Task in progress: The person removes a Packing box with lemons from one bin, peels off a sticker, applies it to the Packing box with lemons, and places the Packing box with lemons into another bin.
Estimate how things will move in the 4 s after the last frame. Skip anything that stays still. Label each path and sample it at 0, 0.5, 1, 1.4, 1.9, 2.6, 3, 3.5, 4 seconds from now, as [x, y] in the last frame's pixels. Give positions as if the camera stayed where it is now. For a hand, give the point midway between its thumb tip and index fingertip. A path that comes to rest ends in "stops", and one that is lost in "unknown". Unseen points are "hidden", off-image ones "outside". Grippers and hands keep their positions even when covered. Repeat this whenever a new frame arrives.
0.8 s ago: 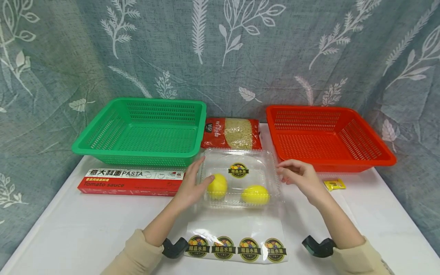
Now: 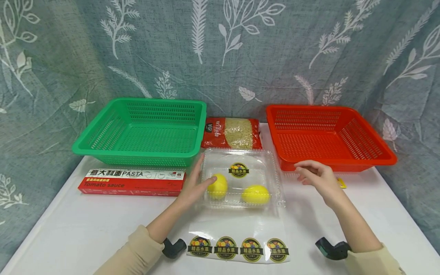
clear plastic box with two lemons: [239, 180] [239, 179] [239, 180] [240, 181] [241, 182] [242, 183] [242, 183] [247, 171] [261, 147]
right hand: [285, 166] [294, 166] [302, 166] [310, 166] [317, 164] [324, 159] stops

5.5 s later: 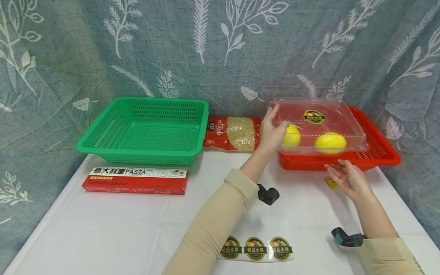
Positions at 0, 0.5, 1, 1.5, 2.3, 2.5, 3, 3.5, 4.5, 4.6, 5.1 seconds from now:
clear plastic box with two lemons: [316, 127] [320, 128] [317, 132] [319, 133] [316, 137] stops
left hand: [273, 113] [279, 114] [285, 114] [289, 117] [290, 126] [291, 132] [287, 139] [289, 143] [298, 147] [297, 147] [294, 145]

